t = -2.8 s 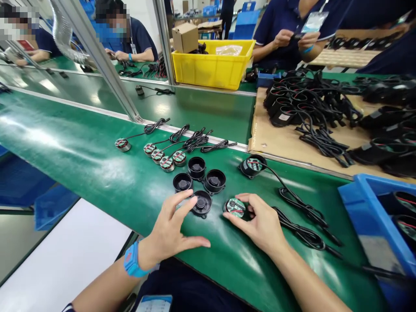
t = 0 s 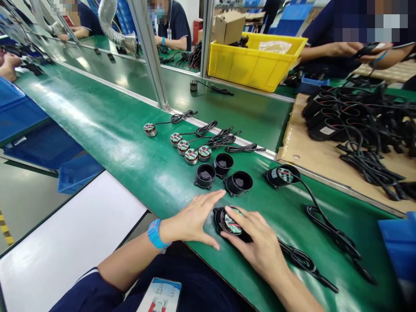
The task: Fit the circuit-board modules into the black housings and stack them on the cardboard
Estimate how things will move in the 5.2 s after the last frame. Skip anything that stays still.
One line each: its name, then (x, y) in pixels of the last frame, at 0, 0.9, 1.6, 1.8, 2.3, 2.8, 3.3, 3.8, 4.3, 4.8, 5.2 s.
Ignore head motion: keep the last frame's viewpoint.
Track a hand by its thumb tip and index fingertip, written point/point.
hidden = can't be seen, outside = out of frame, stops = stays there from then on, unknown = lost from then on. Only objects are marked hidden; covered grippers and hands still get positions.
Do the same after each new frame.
circuit-board module with cable: (232, 222) (242, 217) (251, 224) (251, 222) (251, 225) (270, 240) (252, 220) (296, 240) (338, 143) stops
round black housing: (226, 221) (240, 218) (249, 224) (250, 224) (248, 224) (262, 233) (249, 220) (288, 237) (334, 146) stops
circuit-board module with cable: (194, 87) (194, 87) (194, 87) (194, 87) (194, 87) (194, 87) (194, 87) (194, 87) (194, 87) (194, 87) (270, 83)
left hand: (223, 255)/(226, 194) (217, 235)/(205, 179) (217, 228)/(206, 180) (217, 228)/(206, 181) (217, 228)/(207, 182) (218, 230)/(207, 182) (217, 229)/(207, 182) (216, 228)/(208, 183) (211, 218)/(210, 183) (249, 109)/(246, 95) (257, 101)/(256, 96)
right hand: (228, 234)/(228, 212) (238, 229)/(253, 198) (249, 236)/(261, 219) (254, 268)/(257, 256) (242, 232)/(249, 208) (251, 230)/(277, 213) (244, 230)/(265, 205) (276, 245)/(341, 216) (322, 145)/(346, 137) (323, 160)/(339, 154) (287, 184)/(296, 171)

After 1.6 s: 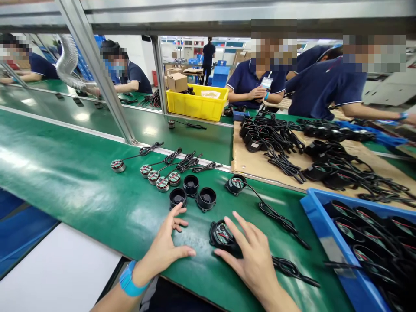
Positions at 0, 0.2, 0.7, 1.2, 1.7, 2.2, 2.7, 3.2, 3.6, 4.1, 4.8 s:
circuit-board module with cable: (224, 234) (223, 232) (223, 235) (237, 242) (223, 230) (249, 234) (263, 153) stops
round black housing: (222, 235) (223, 234) (221, 235) (231, 238) (222, 231) (244, 233) (263, 156) stops
circuit-board module with cable: (172, 124) (172, 124) (172, 124) (172, 124) (172, 124) (172, 124) (172, 124) (172, 124) (217, 112) (239, 118) (217, 177)
black housing with fitted module and cable: (236, 185) (236, 185) (236, 185) (236, 185) (236, 185) (236, 185) (236, 185) (236, 185) (236, 185) (237, 183) (236, 202)
left hand: (196, 249)/(179, 204) (195, 248)/(180, 205) (196, 248)/(180, 205) (196, 250)/(181, 205) (196, 250)/(181, 206) (194, 249)/(181, 207) (188, 240)/(184, 206) (204, 138)/(200, 128) (210, 130)/(208, 126) (219, 150)/(221, 143) (209, 193)/(214, 175)
right hand: (223, 246)/(227, 225) (233, 277)/(233, 264) (218, 245)/(218, 219) (224, 240)/(235, 217) (220, 242)/(228, 213) (240, 245)/(265, 205) (255, 156)/(267, 149) (258, 167)/(266, 161) (242, 190)/(244, 179) (235, 187)/(241, 176) (214, 192)/(210, 175)

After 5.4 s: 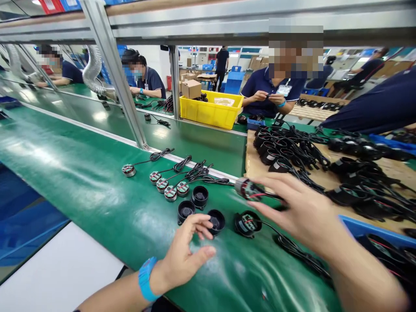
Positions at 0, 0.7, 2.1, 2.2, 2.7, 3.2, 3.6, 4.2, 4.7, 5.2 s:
round black housing: (215, 221) (215, 221) (215, 267) (213, 268) (212, 267) (213, 263) (212, 262) (211, 260) (213, 265) (215, 245)
circuit-board module with cable: (246, 188) outside (236, 260) (226, 263) (212, 265) (217, 263) (218, 265) (216, 260) (215, 264) (217, 244)
black housing with fitted module and cable: (248, 224) (248, 224) (248, 224) (248, 224) (248, 224) (248, 224) (249, 211) (262, 169) stops
left hand: (212, 249)/(208, 218) outside/(238, 276) (224, 301)/(217, 236) (226, 302)/(217, 241) (222, 290)/(216, 252) (225, 296)/(218, 250) (222, 294)/(216, 246) (217, 288)/(215, 248) (220, 292)/(216, 249) (226, 272)/(220, 231)
right hand: (254, 203)/(252, 184) outside/(246, 292) (236, 280)/(238, 239) (223, 283)/(228, 242) (213, 279)/(215, 247) (246, 268)/(237, 238) (245, 202)/(253, 196) (267, 187)/(273, 192) (269, 209)/(270, 203) (267, 259)/(268, 237)

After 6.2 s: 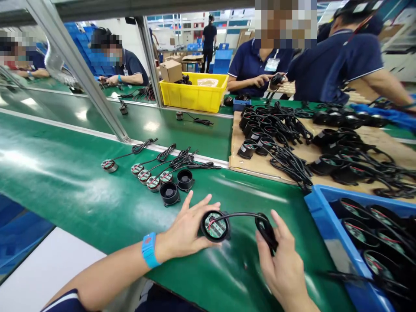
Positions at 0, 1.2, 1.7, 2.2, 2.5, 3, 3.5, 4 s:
round black housing: (214, 226) (219, 225) (248, 218) (263, 159) (262, 155) stops
circuit-board module with cable: (215, 225) (219, 224) (251, 219) (265, 157) (264, 152) stops
circuit-board module with cable: (179, 115) (179, 115) (179, 115) (179, 115) (179, 115) (216, 96) (220, 98) (225, 93)
left hand: (220, 241)/(218, 208) (211, 246)/(195, 181) (206, 241)/(190, 179) (212, 232)/(198, 170) (210, 136)/(205, 120) (215, 122)/(215, 113) (218, 119)/(216, 114) (218, 117)/(215, 114)
right hand: (255, 228)/(268, 205) (212, 233)/(214, 209) (233, 219)/(249, 198) (255, 156)/(266, 146) (263, 165)/(279, 153) (324, 177)/(313, 175) (295, 175)/(288, 177) (279, 162)/(287, 160)

